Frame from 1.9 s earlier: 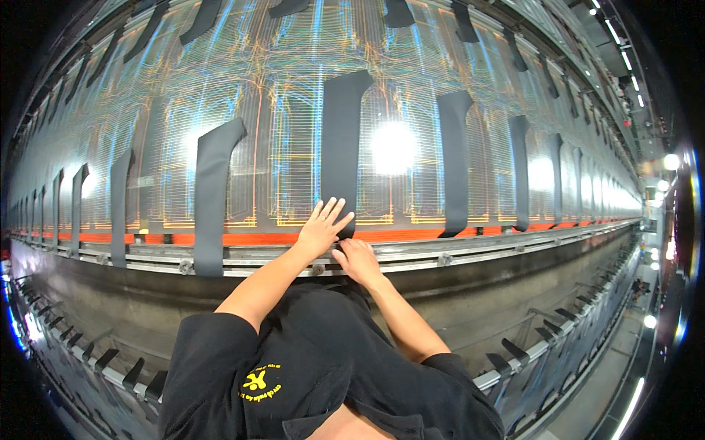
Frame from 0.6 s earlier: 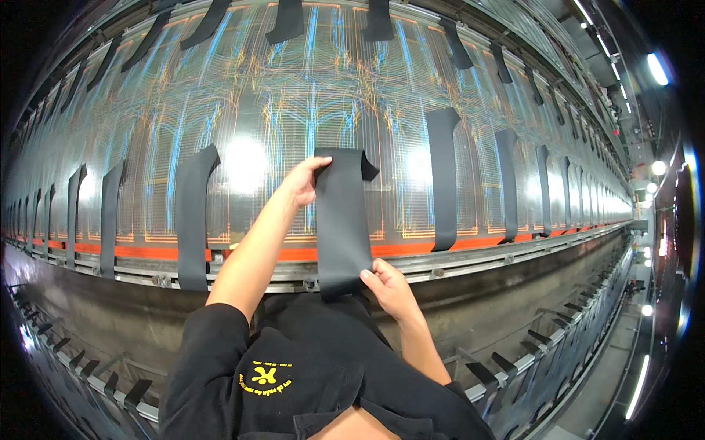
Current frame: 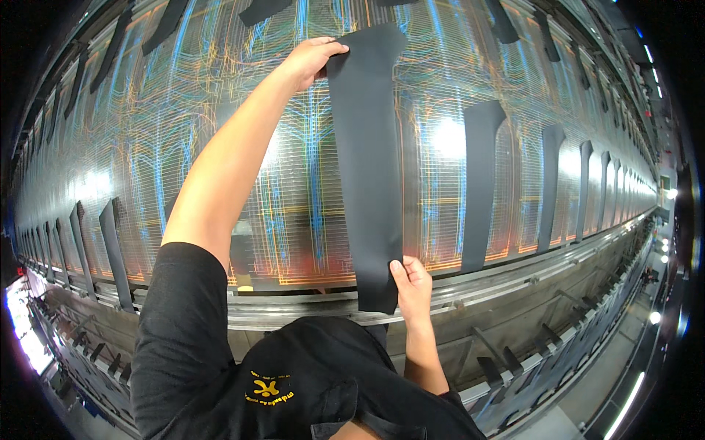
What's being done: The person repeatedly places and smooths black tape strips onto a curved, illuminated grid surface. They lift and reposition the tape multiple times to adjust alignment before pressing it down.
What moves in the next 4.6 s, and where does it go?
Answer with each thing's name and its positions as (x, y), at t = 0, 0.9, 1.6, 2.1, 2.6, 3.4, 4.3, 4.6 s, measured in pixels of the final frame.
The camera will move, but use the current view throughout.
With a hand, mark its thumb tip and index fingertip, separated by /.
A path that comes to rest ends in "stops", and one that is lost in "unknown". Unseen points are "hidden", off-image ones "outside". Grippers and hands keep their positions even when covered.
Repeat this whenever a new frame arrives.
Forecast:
black strip with flared end: (369, 170) (349, 187) (345, 189) (345, 193) (340, 196) (341, 195) (342, 192) (346, 207)
left hand: (347, 53)/(336, 44) (329, 102)/(327, 96) (328, 102)/(325, 97) (328, 101)/(327, 98) (327, 98)/(326, 95) (326, 94)/(326, 90) (380, 116)/(369, 83) (373, 183)/(370, 148)
right hand: (394, 263)/(392, 259) (372, 278)/(369, 278) (364, 279)/(362, 280) (363, 275)/(364, 281) (358, 275)/(365, 285) (357, 273)/(365, 285) (355, 280)/(361, 288) (352, 286)/(360, 288)

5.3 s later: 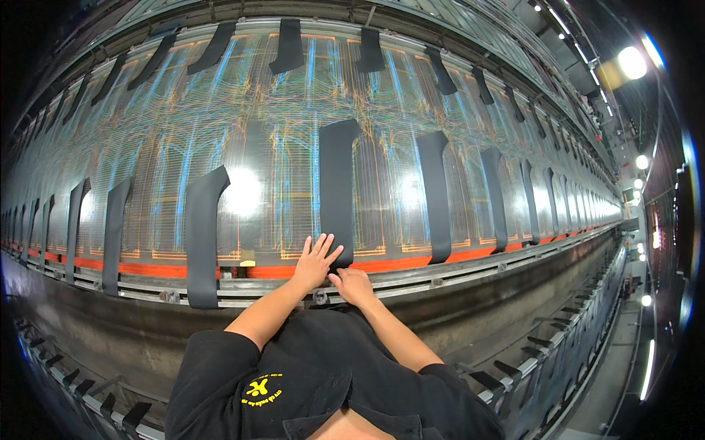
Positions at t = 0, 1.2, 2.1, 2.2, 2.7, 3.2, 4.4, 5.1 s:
left hand: (329, 268)/(341, 247) (282, 332)/(279, 332) (276, 329)/(272, 328) (274, 333)/(270, 330) (220, 355)/(224, 359) (207, 349)/(212, 353) (217, 354)/(220, 356) (182, 269)/(179, 275)
right hand: (330, 276)/(339, 273) (313, 148)/(318, 129) (322, 270)/(325, 238) (322, 268)/(325, 237) (321, 266)/(332, 242) (313, 262)/(332, 246) (337, 136)/(353, 122) (219, 297)/(229, 301)

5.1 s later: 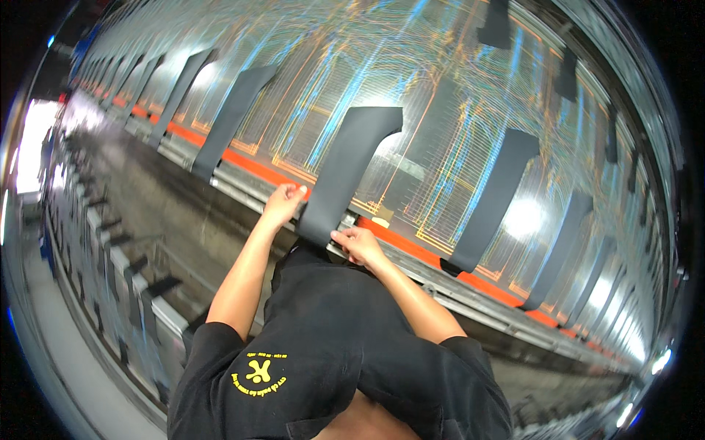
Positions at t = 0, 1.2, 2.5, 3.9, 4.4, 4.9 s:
black strip with flared end: (343, 173) (381, 109) (370, 135) (367, 139) (367, 139) (372, 138)
left hand: (304, 189)/(296, 191) (418, 30)/(424, 36) (400, 68)/(399, 65) (393, 63)/(394, 64) (393, 62)/(394, 61) (328, 178)/(353, 172)
right hand: (333, 236)/(339, 244) (340, 211)/(343, 216) (337, 214)/(334, 218) (332, 211)/(330, 223) stops

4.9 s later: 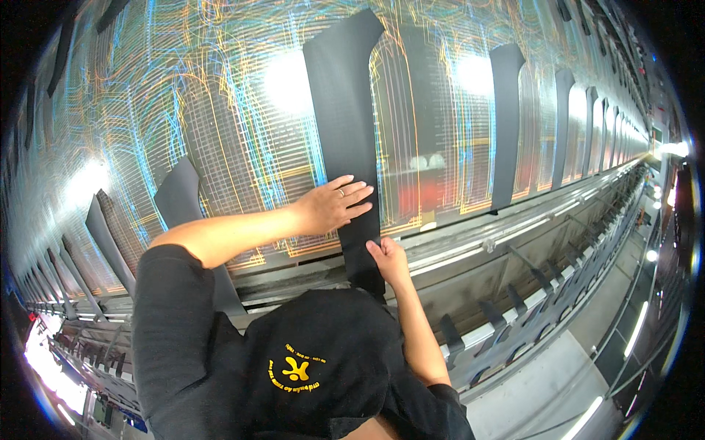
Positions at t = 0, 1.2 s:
right hand: (368, 244)/(378, 255) (352, 258)/(362, 237)

